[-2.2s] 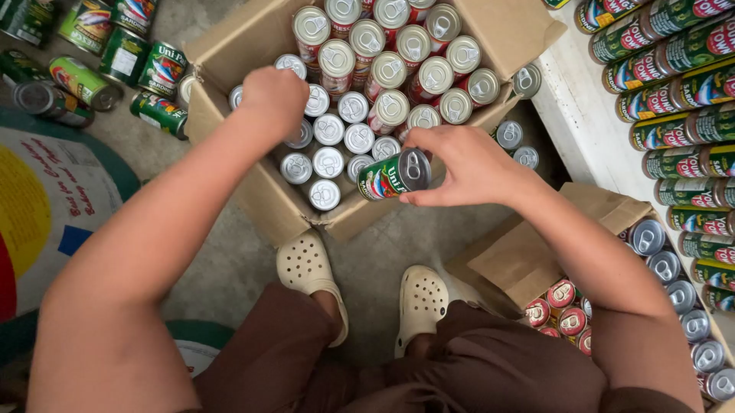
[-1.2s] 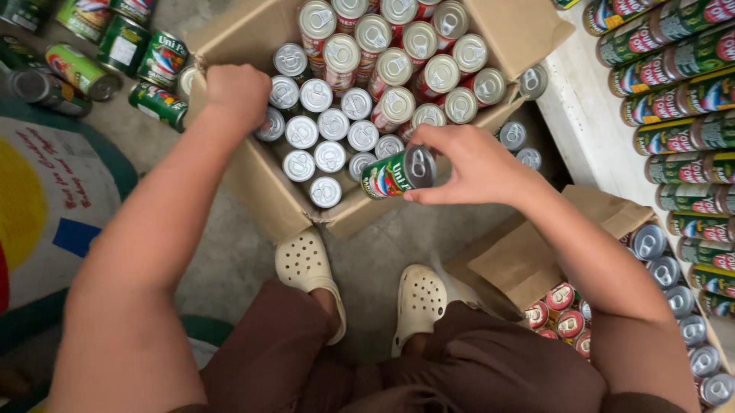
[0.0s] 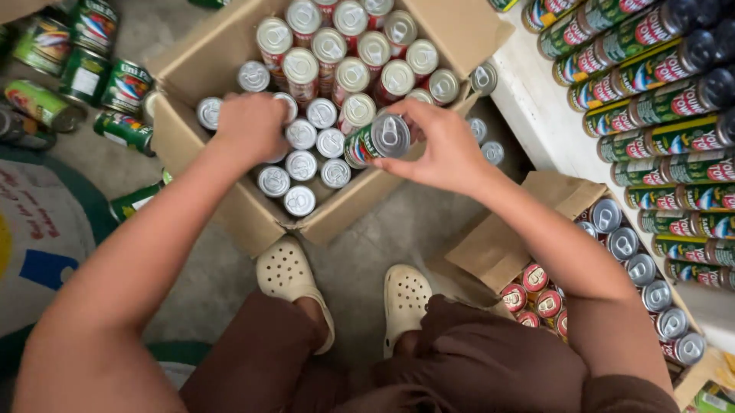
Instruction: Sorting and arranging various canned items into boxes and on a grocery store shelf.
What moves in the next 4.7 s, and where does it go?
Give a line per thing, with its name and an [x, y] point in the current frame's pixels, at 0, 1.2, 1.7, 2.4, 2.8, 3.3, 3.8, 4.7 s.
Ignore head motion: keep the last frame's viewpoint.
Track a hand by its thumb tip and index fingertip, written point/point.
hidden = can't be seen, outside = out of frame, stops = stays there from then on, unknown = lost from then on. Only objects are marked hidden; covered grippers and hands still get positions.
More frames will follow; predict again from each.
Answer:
green Uni Pak can: [377, 140] [355, 138] [368, 151] [377, 149] stops
green Uni Pak can: [491, 154] [500, 148] [471, 179] [465, 170] [454, 167] [353, 175] [362, 169] [361, 176]
silver-topped green can: [271, 149] [255, 143] stops
left hand: [281, 144]/[283, 125] [366, 157]/[344, 126] [371, 172]/[361, 135] [374, 169]/[363, 140] [354, 168]/[352, 145] [345, 201]/[339, 156] [344, 191]/[346, 160] [337, 195]/[348, 156]
right hand: [377, 166]/[391, 118] [499, 166]/[518, 148] [477, 187]/[505, 171] [471, 189]/[492, 163] [467, 199]/[475, 149] [367, 197]/[349, 151] [366, 173]/[363, 151] [428, 139]/[434, 128]

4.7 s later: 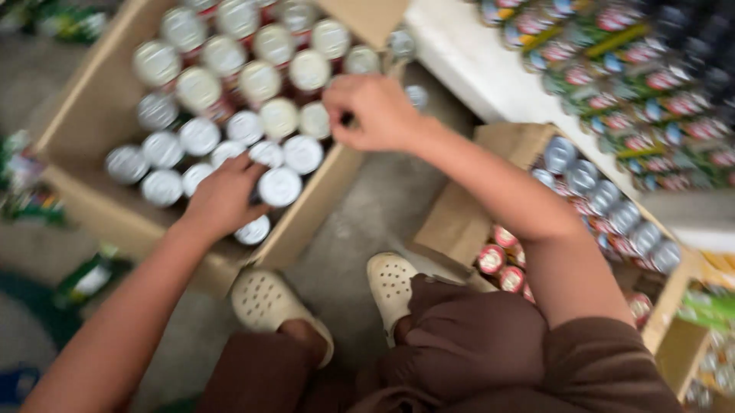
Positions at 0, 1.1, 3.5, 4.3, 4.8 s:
green Uni Pak can: [279, 187] hidden hidden [244, 201] [244, 201]
green Uni Pak can: [415, 99] [349, 141] hidden [242, 218] [242, 218]
left hand: [264, 211]/[263, 168] [363, 189]/[350, 113] [356, 229]/[353, 191] [347, 217]/[355, 186] [286, 251]/[305, 228]
right hand: [334, 131]/[337, 118] [370, 175]/[350, 128] unknown

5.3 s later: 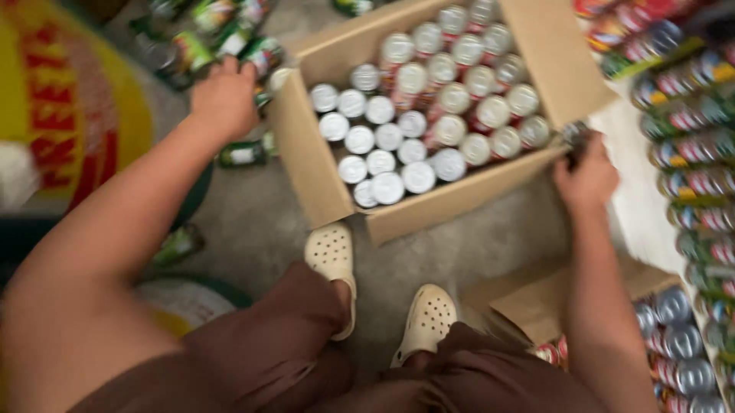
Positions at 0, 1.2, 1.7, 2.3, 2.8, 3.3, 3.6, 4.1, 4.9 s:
green Uni Pak can: hidden [427, 92] [400, 141] [414, 151] [400, 154] [402, 157] [405, 152] [402, 151] [412, 160]
light green can with gold lid: [574, 137] [574, 137] [574, 137] [574, 137] [574, 137] [574, 137] [604, 107] [589, 114] [607, 160]
left hand: [248, 106]/[249, 84] [413, 114]/[430, 71] [396, 159]/[407, 120] [428, 162]/[444, 125] [426, 162]/[443, 123] [423, 164]/[439, 125] [427, 163]/[443, 123] [422, 162]/[438, 121] [401, 162]/[421, 110]
right hand: [563, 159]/[587, 137] [510, 149]/[526, 129] [433, 178]/[434, 158] [600, 156]/[598, 151] [528, 149]/[541, 125] [533, 138]/[544, 127] [541, 151]/[549, 139] [536, 149]/[548, 138] [581, 185]/[605, 192]

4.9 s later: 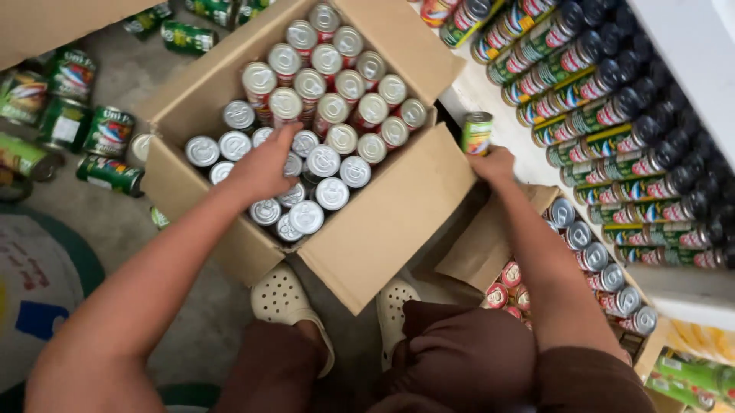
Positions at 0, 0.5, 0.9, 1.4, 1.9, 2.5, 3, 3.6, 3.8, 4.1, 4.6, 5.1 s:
open cardboard box of cans: [304, 143] [304, 143] [304, 143] [274, 149] [294, 138] [314, 174] [332, 158] [341, 160] [330, 157] [323, 155] [341, 158] [357, 142]
light green can with gold lid: [477, 132] [472, 133] [29, 115] outside [39, 234] stops
light green can with gold lid: hidden [465, 173] [184, 193] [80, 253] [138, 227] stops
left hand: [295, 182]/[299, 125] [353, 200]/[329, 108] [105, 140]/[109, 104] [13, 213]/[9, 221] [83, 160]/[6, 143] [228, 221]/[222, 209] [328, 251]/[318, 239] [255, 222]/[255, 210] [51, 167]/[33, 140] [14, 195]/[16, 172] outside outside
right hand: [465, 154]/[484, 155] [467, 181]/[489, 141] [123, 178]/[135, 127] [225, 297]/[247, 258] [266, 271]/[271, 260] [383, 273]/[383, 267] [464, 206]/[460, 204] [466, 190]/[468, 189] [446, 194]/[449, 194] [448, 202]/[450, 201] [458, 211]/[457, 211] [485, 218]/[471, 193]

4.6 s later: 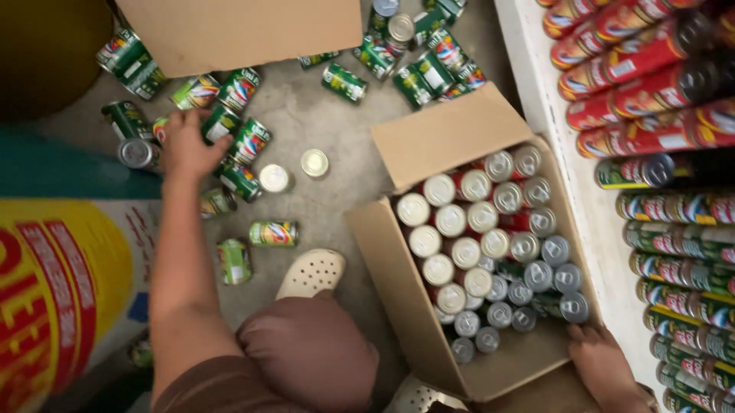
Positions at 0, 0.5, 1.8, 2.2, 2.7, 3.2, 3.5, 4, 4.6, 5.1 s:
open cardboard box of cans: [488, 258] [514, 256] stops
green Uni Pak can: [249, 141] [249, 141] [276, 166] [432, 157] [603, 293] [581, 306] [578, 309] [568, 304] [573, 300] hidden
green Uni Pak can: [220, 124] [220, 124] [298, 140] [524, 224] [629, 304] [616, 279] [618, 296] [585, 299] [556, 286] [545, 280]
left hand: [224, 142]/[204, 117] [238, 130]/[209, 111] [283, 190]/[264, 150] [422, 200]/[426, 142] [606, 256]/[594, 258] [563, 273]/[575, 244] [551, 292]/[589, 269] [530, 289]/[571, 290] [531, 278]/[535, 282] [542, 188]/[541, 184]
right hand: [580, 353]/[577, 352] [604, 372]/[596, 339] [635, 346]/[645, 318] [590, 344]/[615, 290] [648, 287]/[605, 273] [580, 307]/[601, 288] [562, 320]/[589, 294] [558, 320]/[582, 292] [561, 317]/[581, 308] [575, 311]/[600, 312]

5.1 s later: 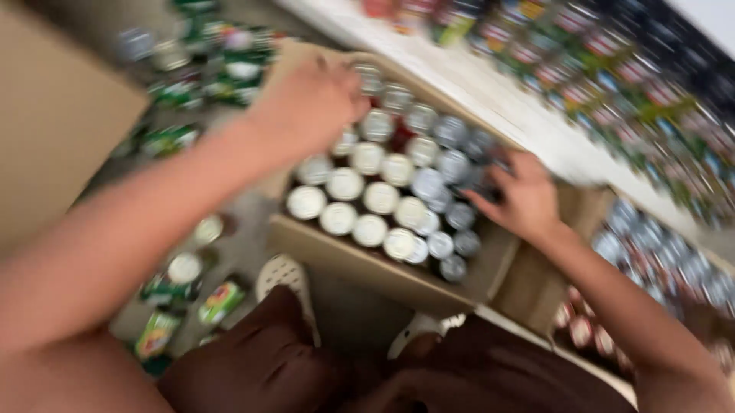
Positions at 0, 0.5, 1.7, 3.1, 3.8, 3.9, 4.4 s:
green Uni Pak can: [170, 140] [187, 135] [136, 127] [469, 225] [464, 214] [465, 213] [464, 194]
green Uni Pak can: [178, 92] [178, 92] [171, 84] [509, 236] [508, 209] [507, 209] [513, 199]
left hand: [342, 114]/[342, 107] [156, 135]/[156, 107] [119, 146]/[93, 106] [460, 244]/[488, 206] [451, 229]/[480, 205] [451, 224]/[476, 207] [430, 203]/[441, 180]
right hand: [471, 192]/[490, 178] [276, 100]/[264, 82] [182, 112]/[178, 71] [517, 266]/[506, 214] [501, 230]/[518, 196] [500, 230]/[518, 195] [495, 215]/[515, 177]

